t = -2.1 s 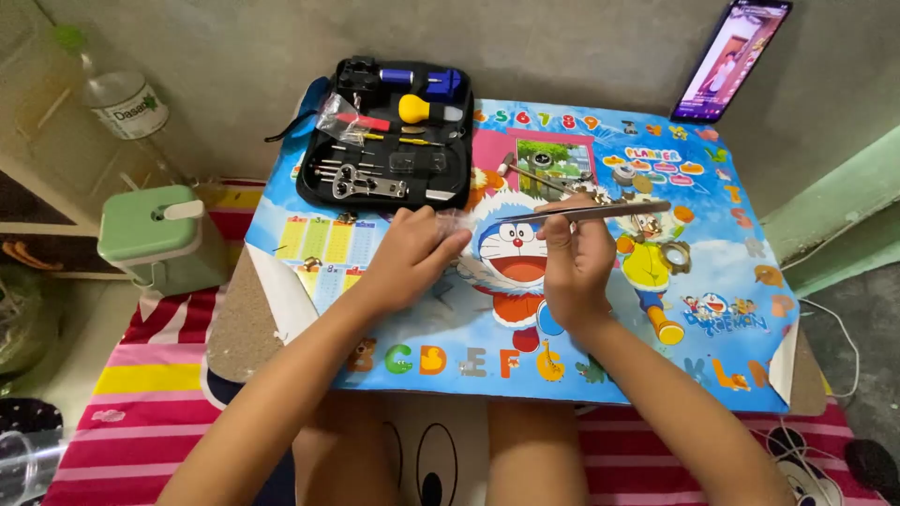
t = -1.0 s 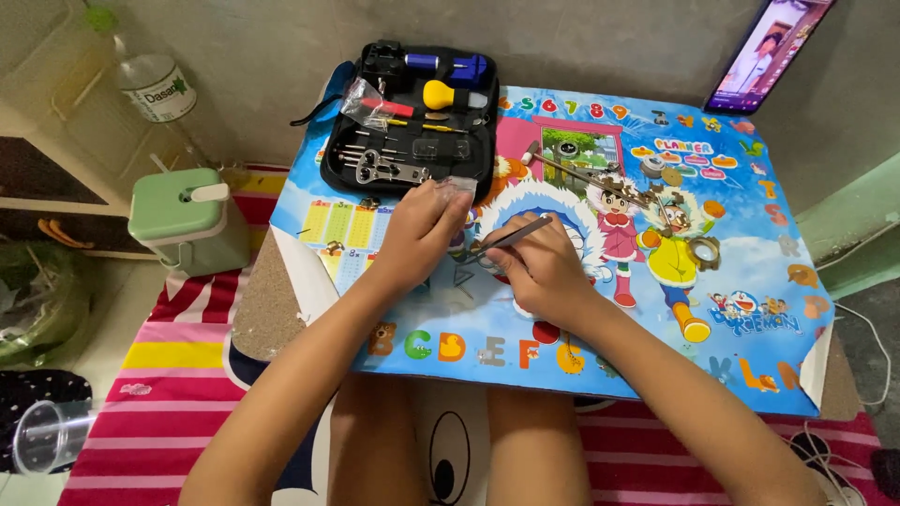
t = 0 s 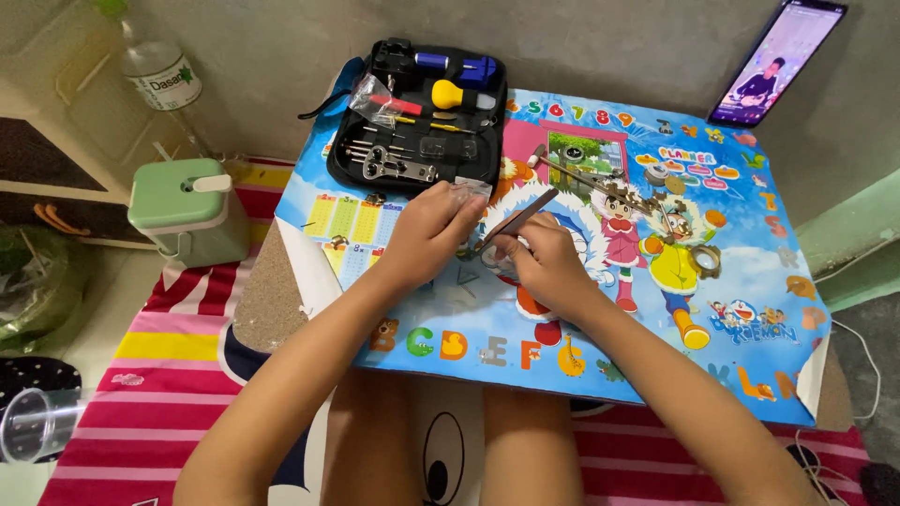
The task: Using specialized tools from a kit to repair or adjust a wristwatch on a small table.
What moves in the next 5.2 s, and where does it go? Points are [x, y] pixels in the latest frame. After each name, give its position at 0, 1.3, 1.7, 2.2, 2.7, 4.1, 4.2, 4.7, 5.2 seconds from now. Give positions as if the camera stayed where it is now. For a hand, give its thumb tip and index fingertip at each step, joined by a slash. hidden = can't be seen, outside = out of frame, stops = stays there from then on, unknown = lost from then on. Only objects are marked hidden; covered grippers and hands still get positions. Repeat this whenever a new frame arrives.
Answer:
metal tweezers: [517, 221] [606, 195] [542, 231] [524, 237] [522, 238] [616, 201] [609, 202] [580, 216] [586, 225]
small clear plastic bag: [471, 191] [474, 190] [471, 192] [474, 224] [470, 211] [499, 240] [499, 240] [497, 245] [493, 232]
left hand: [484, 201]/[466, 237] [487, 204]/[468, 238] [480, 204]/[466, 226] [490, 230]/[473, 229] [489, 217]/[474, 222] [515, 252]/[500, 257] [513, 250]/[502, 255] [512, 252]/[500, 255] [510, 244]/[495, 249]
right hand: [496, 238]/[492, 250] [576, 198]/[553, 204] [512, 249]/[515, 256] [497, 262]/[506, 268] [493, 256]/[515, 269] [583, 206]/[559, 220] [580, 210]/[554, 221] [541, 229]/[528, 235] [548, 231]/[534, 222]

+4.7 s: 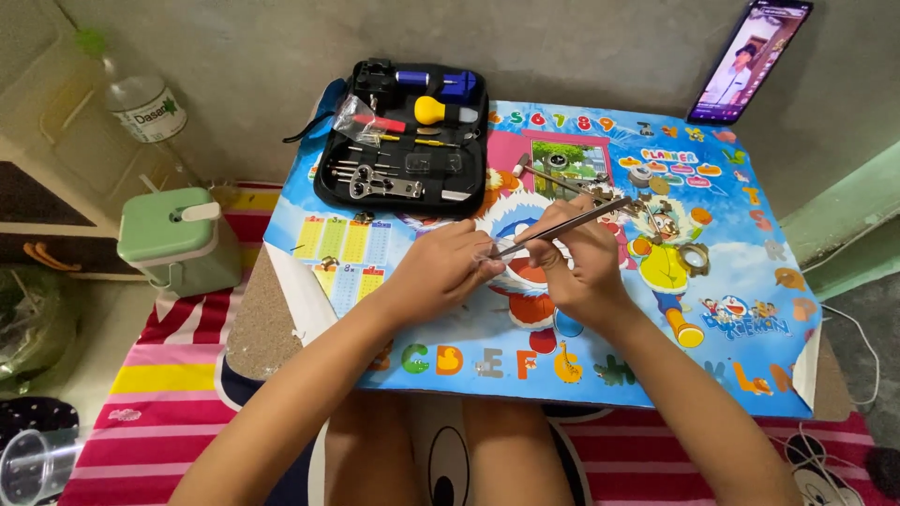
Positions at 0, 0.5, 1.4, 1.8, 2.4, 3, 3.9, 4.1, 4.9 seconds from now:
metal tweezers: [565, 225] [572, 233] [588, 232] [576, 235] [537, 247] [509, 254] [591, 207] [604, 204] [585, 218]
small clear plastic bag: [487, 257] [482, 244] [475, 232] [471, 233] [471, 229] [472, 233] stops
left hand: [502, 263]/[491, 267] [499, 256]/[485, 261] [490, 243]/[492, 234] [490, 239]/[490, 232] [488, 240]/[489, 237] [487, 242]/[491, 241] [491, 244]/[492, 243] [497, 250]/[495, 247] [495, 250]/[485, 237]
right hand: [528, 240]/[516, 246] [535, 242]/[521, 234] [560, 233]/[538, 230] [539, 240]/[522, 236] [507, 259]/[503, 257] [483, 270]/[489, 275] [554, 211]/[549, 228] [580, 209]/[559, 224] [561, 224]/[541, 231]

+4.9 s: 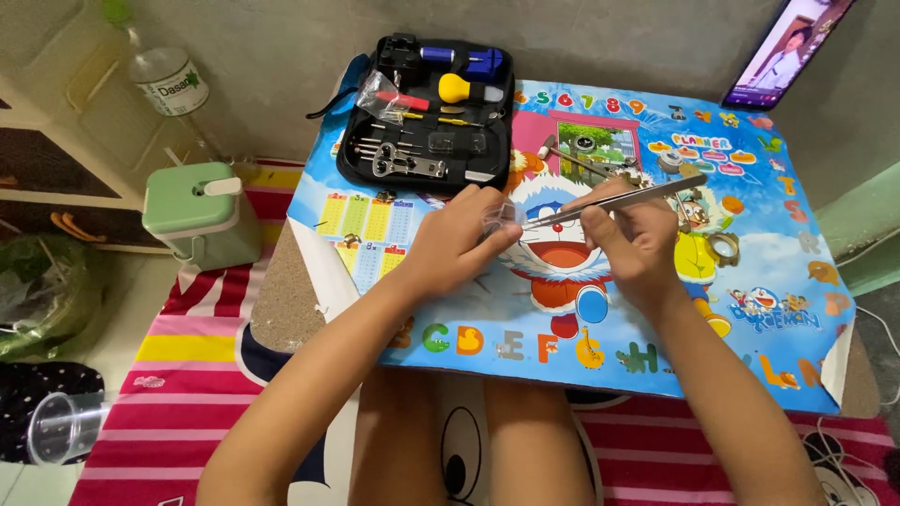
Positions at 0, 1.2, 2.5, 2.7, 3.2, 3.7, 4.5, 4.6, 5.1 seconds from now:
metal tweezers: [616, 201] [530, 243] [631, 186] [614, 192] [558, 238] [525, 262] [631, 190] [624, 189] [539, 245]
small clear plastic bag: [499, 219] [488, 200] [505, 225] [505, 225] [482, 189] [482, 189] [509, 230] [510, 230] [479, 190]
left hand: [520, 232]/[509, 220] [503, 205]/[504, 206] [525, 233]/[519, 231] [526, 233]/[520, 232] [496, 193]/[493, 203] [497, 194]/[496, 204] [530, 244]/[521, 237] [528, 244]/[520, 238] [500, 197]/[489, 199]
right hand: [591, 207]/[569, 213] [504, 262]/[512, 275] [600, 189]/[584, 219] [587, 195]/[576, 228] [528, 255]/[527, 256] [496, 275]/[501, 284] [604, 196]/[585, 213] [599, 194]/[579, 208] [512, 251]/[507, 245]

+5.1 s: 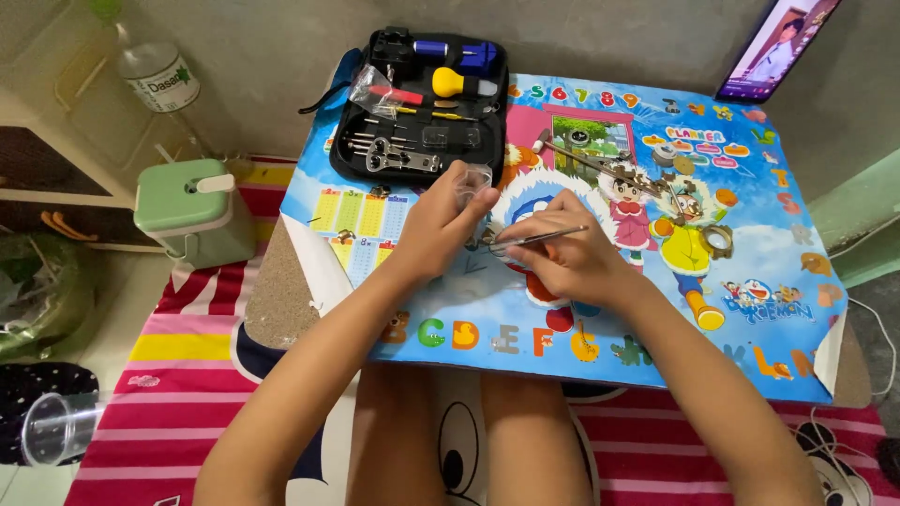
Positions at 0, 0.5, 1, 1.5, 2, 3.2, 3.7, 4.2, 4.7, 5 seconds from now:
metal tweezers: [534, 238] [523, 243] [521, 236] [544, 217] [626, 177] [527, 242] [524, 244] [521, 234] [533, 225] [551, 212]
small clear plastic bag: [474, 183] [475, 185] [475, 190] [475, 188] [487, 203] [472, 185] [481, 199] stops
left hand: [495, 190]/[484, 193] [496, 192]/[485, 195] [499, 196]/[486, 198] [496, 194]/[484, 197] [514, 215]/[494, 208] [497, 193]/[480, 197] [505, 211]/[487, 203] stops
right hand: [507, 244]/[502, 238] [499, 252]/[500, 252] [498, 244]/[504, 254] [515, 227]/[514, 238] [591, 176]/[574, 191] [502, 248]/[502, 253] [494, 251]/[498, 251] [492, 245]/[497, 251] [503, 242]/[502, 249] [517, 221]/[516, 230]

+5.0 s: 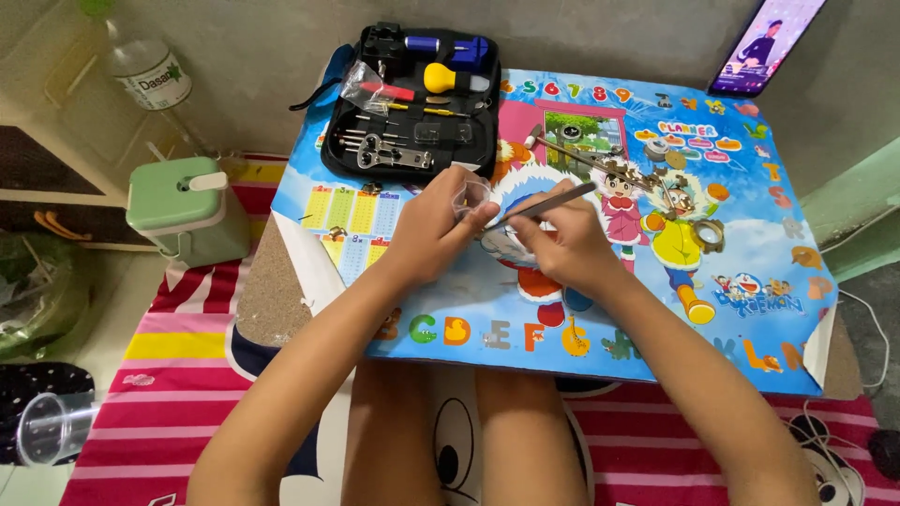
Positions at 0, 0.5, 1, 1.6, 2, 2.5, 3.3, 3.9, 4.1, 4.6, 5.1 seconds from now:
metal tweezers: [541, 207] [616, 171] [575, 187] [516, 256] [511, 258] [598, 180] [609, 169] [601, 214] [578, 194] stops
small clear plastic bag: [471, 195] [481, 201] [483, 208] [441, 160] [460, 180] [470, 189] [479, 206] [480, 192] [501, 162] [507, 214] [515, 224]
left hand: [496, 205]/[478, 197] [503, 215]/[484, 205] [508, 219]/[490, 210] [464, 164]/[452, 171] [487, 189]/[470, 178] [493, 210]/[479, 194] [482, 204]/[495, 183] [491, 197]/[472, 181] [514, 169]/[495, 143] [519, 217]/[509, 195] [522, 215]/[516, 197]
right hand: [508, 215]/[507, 225] [590, 169]/[570, 180] [555, 189]/[532, 195] [485, 260]/[484, 265] [479, 262]/[482, 272] [556, 186]/[537, 198] [560, 176]/[542, 187] [578, 196]/[593, 216] [559, 184]/[584, 182] [527, 206]/[527, 202] [532, 207]/[529, 208]

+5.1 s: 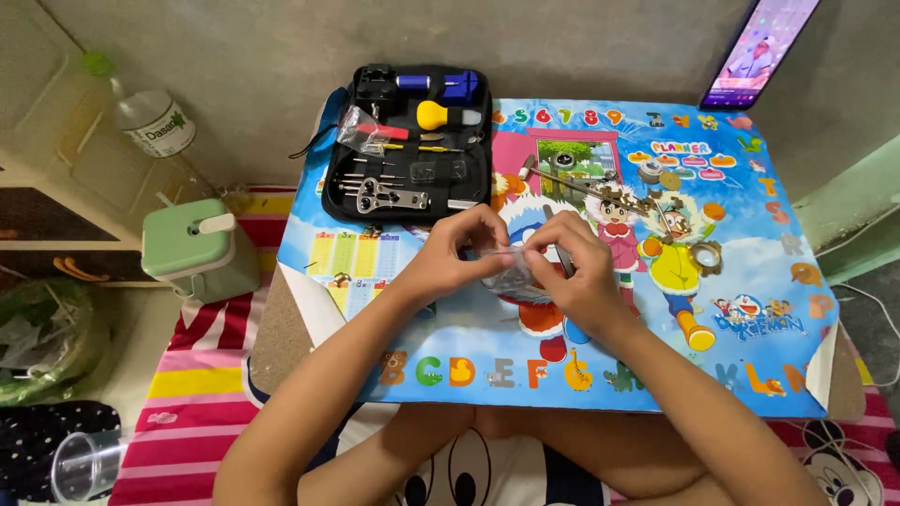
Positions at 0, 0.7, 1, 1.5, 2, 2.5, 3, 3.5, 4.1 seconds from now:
small clear plastic bag: [509, 270] [513, 266] [513, 269] [512, 269] [509, 270] [518, 267] [523, 260] [524, 258] [525, 248]
left hand: [515, 261]/[508, 244] [516, 258]/[511, 247] [514, 261]/[509, 258] [518, 261]/[511, 256] [519, 261]/[514, 258] [514, 259]/[511, 255] [516, 249]/[512, 250] [508, 236]/[486, 259] [525, 259]/[513, 251]
right hand: [525, 251]/[522, 252] [531, 249]/[529, 248] [529, 255]/[528, 254] [526, 254]/[525, 254] [521, 262]/[520, 259] [539, 249]/[536, 254] [543, 243]/[539, 245] [530, 243]/[528, 249] [542, 236]/[539, 229]

